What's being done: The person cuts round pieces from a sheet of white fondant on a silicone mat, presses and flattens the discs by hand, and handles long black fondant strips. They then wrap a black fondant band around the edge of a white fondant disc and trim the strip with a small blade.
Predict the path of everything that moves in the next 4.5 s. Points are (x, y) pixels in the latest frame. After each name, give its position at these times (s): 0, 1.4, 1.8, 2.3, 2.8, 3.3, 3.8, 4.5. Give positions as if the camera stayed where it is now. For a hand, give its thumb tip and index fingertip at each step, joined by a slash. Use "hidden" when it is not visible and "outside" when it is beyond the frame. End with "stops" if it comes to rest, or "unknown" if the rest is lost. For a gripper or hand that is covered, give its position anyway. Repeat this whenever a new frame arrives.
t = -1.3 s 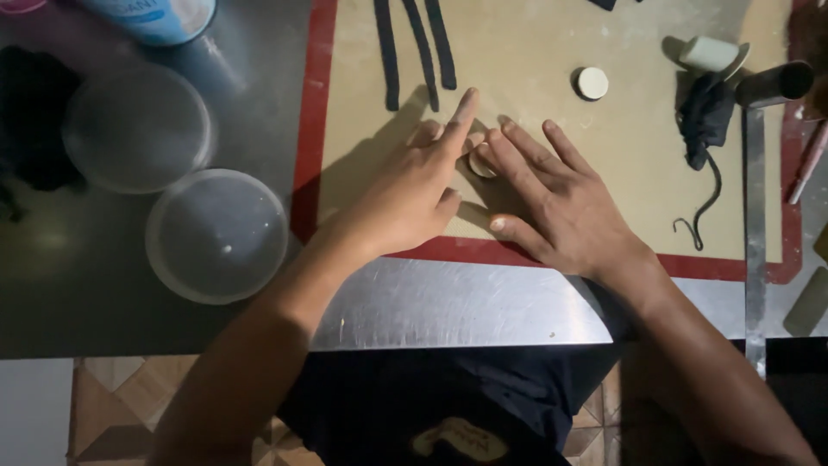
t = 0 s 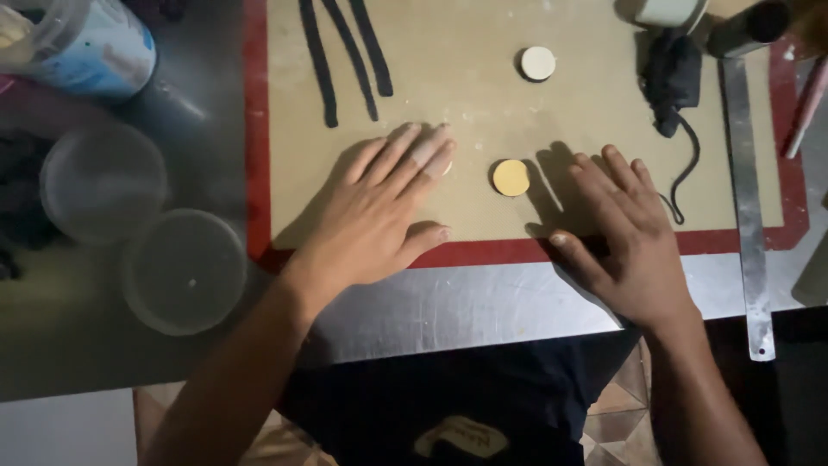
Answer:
white fondant disc: (440, 160) (432, 152) (425, 163) (419, 166) (368, 193) stops
yellow fondant disc: (511, 177) (501, 156) (496, 161) (499, 162) (490, 159) (482, 156) (473, 153) (473, 153)
black fondant strip: (318, 58) (318, 58) (318, 58) (318, 58) (318, 58) (327, 40) (405, 18) (354, 189)
left hand: (450, 231)/(445, 148) (444, 166)/(440, 137) (421, 178)/(447, 156) (425, 185)/(427, 161) (304, 123)/(310, 122) outside outside (325, 206)/(325, 173)
right hand: (555, 236)/(575, 166) (494, 172)/(490, 162) (489, 173)/(486, 168) (502, 187)/(486, 163) (464, 147)/(461, 126) (457, 184)/(438, 146) (419, 121)/outside (403, 183)/(395, 164)

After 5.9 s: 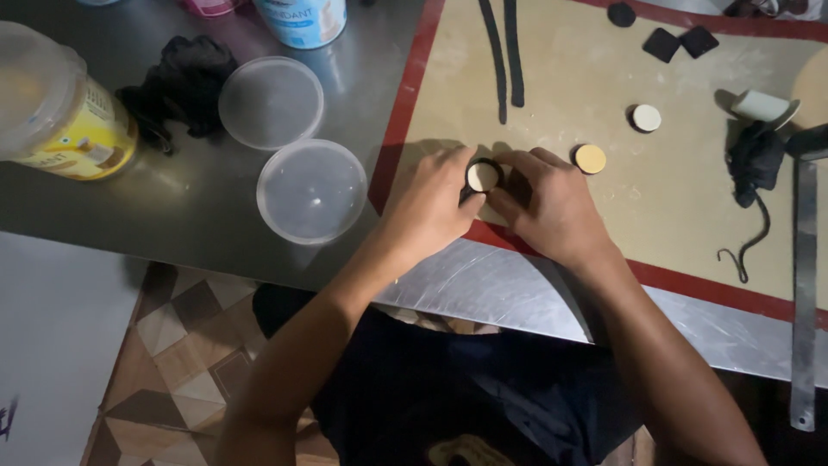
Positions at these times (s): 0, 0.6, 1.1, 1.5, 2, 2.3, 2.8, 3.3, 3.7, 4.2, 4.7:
white fondant disc: (483, 176) (483, 174) (483, 175) (484, 175) (484, 176) (486, 192) (485, 194) (486, 195) (485, 196) (485, 203) (491, 205)
black fondant strip: (484, 160) (484, 159) (484, 160) (483, 161) (484, 161) (484, 177) (475, 184) (473, 186) (499, 204) (509, 224) (528, 144)
left hand: (481, 194)/(475, 155) (480, 194)/(478, 136) (474, 209)/(480, 125) (474, 219)/(476, 127) (464, 191)/(489, 100) (472, 213)/(485, 124) (469, 214)/(485, 125) (465, 213)/(479, 127) (479, 216)/(486, 196) (503, 222)/(510, 210) (534, 139)/(542, 114)
right hand: (495, 198)/(497, 160) (494, 203)/(494, 144) (499, 218)/(496, 162) (493, 221)/(492, 160) (477, 208)/(495, 145) (509, 206)/(513, 149) (512, 206)/(505, 147) (508, 198)/(496, 156) (529, 206)/(539, 194) (529, 231)/(522, 203) (560, 129)/(568, 109)

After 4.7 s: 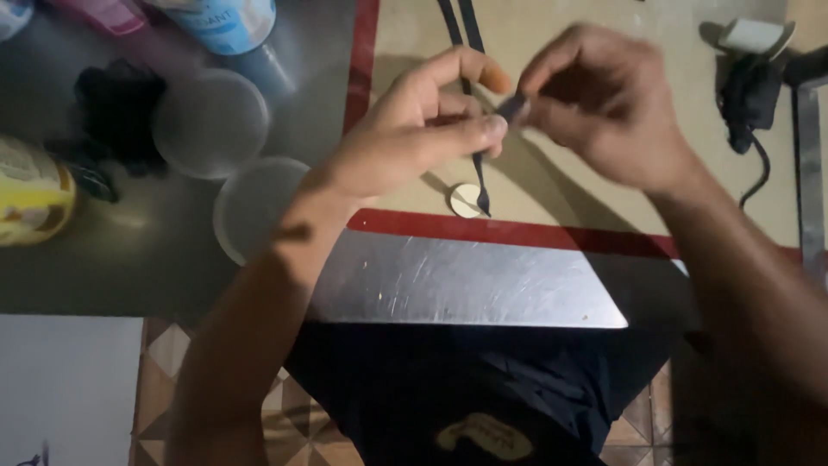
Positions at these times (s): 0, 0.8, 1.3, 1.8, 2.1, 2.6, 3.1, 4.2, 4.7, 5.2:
white fondant disc: (467, 199) (467, 199) (467, 199) (467, 199) (467, 199) (473, 204) (511, 170) (616, 147) stops
yellow fondant disc: (567, 126) (567, 126) (567, 126) (567, 126) (567, 126) (568, 129) hidden (710, 119) stops
black fondant strip: (498, 123) (516, 55) (513, 70) (521, 51) (524, 41) (535, 39) stops
thin black fondant strip: (450, 23) (450, 23) (450, 23) (450, 23) (450, 23) (450, 23) (450, 23) (396, 9) (405, 52) (405, 52)
wide black fondant strip: (470, 21) (470, 21) (470, 21) (470, 21) (470, 21) (470, 21) (470, 21) outside (425, 37) (425, 37)
left hand: (497, 130)/(504, 98) (500, 126)/(474, 146) (496, 123)/(489, 100) (495, 154)/(495, 120) (497, 166)/(496, 124) (495, 224)/(486, 187) (512, 180)/(527, 157) (453, 118)/(464, 45) (356, 399)/(374, 377) (106, 95)/(64, 49)
right hand: (527, 111)/(532, 88) (589, 8)/outside (550, 22)/(533, 4) (555, 30)/outside (565, 47)/outside (553, 166)/(555, 125) (691, 129)/(695, 92) outside/(582, 465) outside/(677, 465) (598, 296)/(584, 259)

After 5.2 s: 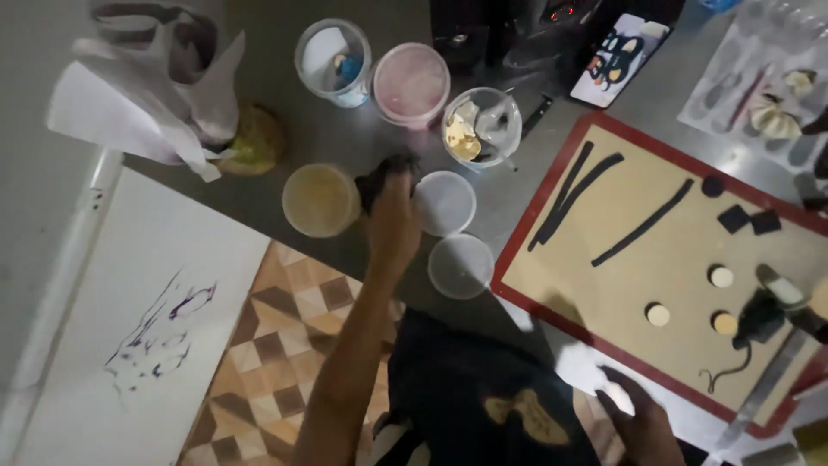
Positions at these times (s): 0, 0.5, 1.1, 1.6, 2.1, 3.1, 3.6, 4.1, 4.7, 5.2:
black fondant strip: (647, 225) (647, 225) (647, 225) (647, 225) (647, 225) (663, 230) (665, 234) (707, 218) (740, 255) (740, 255)
steel ruler: (766, 384) (766, 384) (766, 384) (766, 384) (766, 384) (766, 384) (766, 384) (766, 384) (781, 386) (658, 350)
crumpled black plastic bag: (386, 181) (403, 250) (339, 203) (380, 190) stops
left hand: (415, 203)/(406, 177) (425, 246)/(413, 240) (351, 191)/(323, 177) (573, 305)/(589, 276) (610, 307)/(619, 263) (618, 251)/(624, 237) (603, 257)/(607, 247) (613, 261)/(628, 253) (605, 317)/(626, 274) (596, 290)/(623, 261)
right hand: (605, 398)/(608, 375) (454, 295)/(477, 229) (386, 246)/(374, 235) (651, 297)/(669, 269) (664, 254)/(675, 215) (696, 241)/(698, 236) (690, 253)/(690, 242) (713, 242)/(711, 229) (728, 445)/(750, 443) (591, 384)/(612, 382)

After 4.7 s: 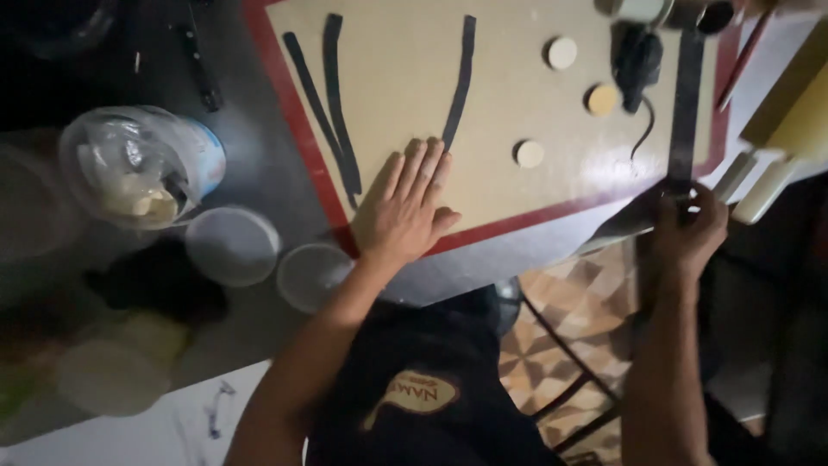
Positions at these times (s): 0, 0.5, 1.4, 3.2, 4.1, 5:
black fondant strip: (462, 91) (462, 91) (465, 118) (450, 128) (449, 117) (452, 116)
steel ruler: (686, 110) (536, 188) (456, 148) (428, 147) (436, 147) (437, 145)
left hand: (462, 213)/(445, 152) (440, 183)/(437, 132) (455, 151)/(452, 105) unknown
right hand: (669, 205)/(687, 189) (506, 273)/(523, 255) (454, 207)/(472, 169) (440, 225)/(447, 192) (516, 122)/(497, 80) (528, 125)/(503, 86)

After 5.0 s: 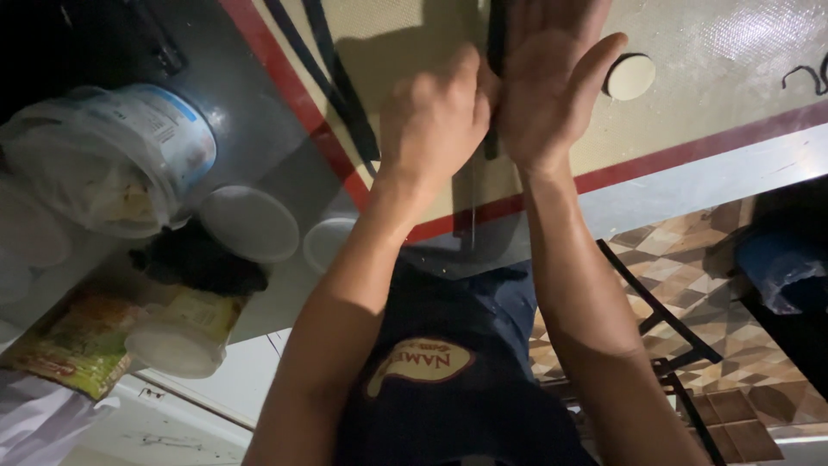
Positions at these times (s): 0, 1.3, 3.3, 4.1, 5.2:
black fondant strip: (495, 39) (498, 41) hidden (583, 112) (607, 89)
steel ruler: (479, 78) (482, 73) (446, 110) stops
right hand: (624, 51)/outside (608, 88)/(582, 1) (534, 174)/(560, 130) (627, 155)/(627, 139) (655, 115)/(665, 101)

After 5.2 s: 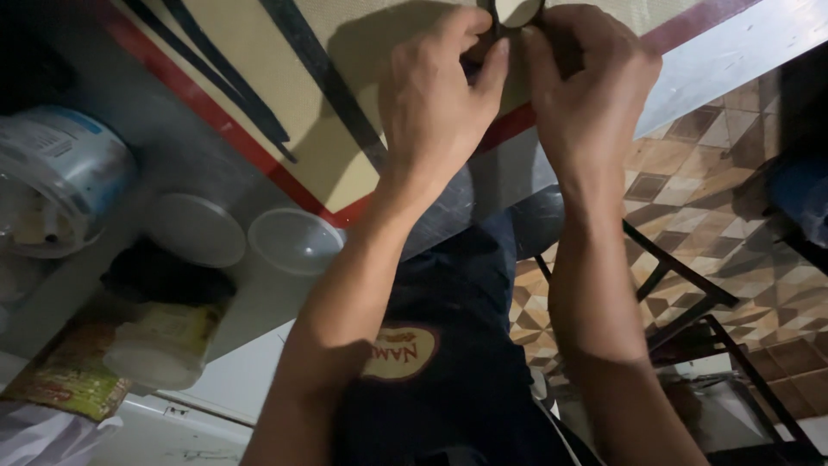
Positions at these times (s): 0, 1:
left hand: (506, 39)/(486, 19) (506, 62)/(510, 35)
right hand: (540, 34)/(546, 15) (527, 48)/(531, 33)

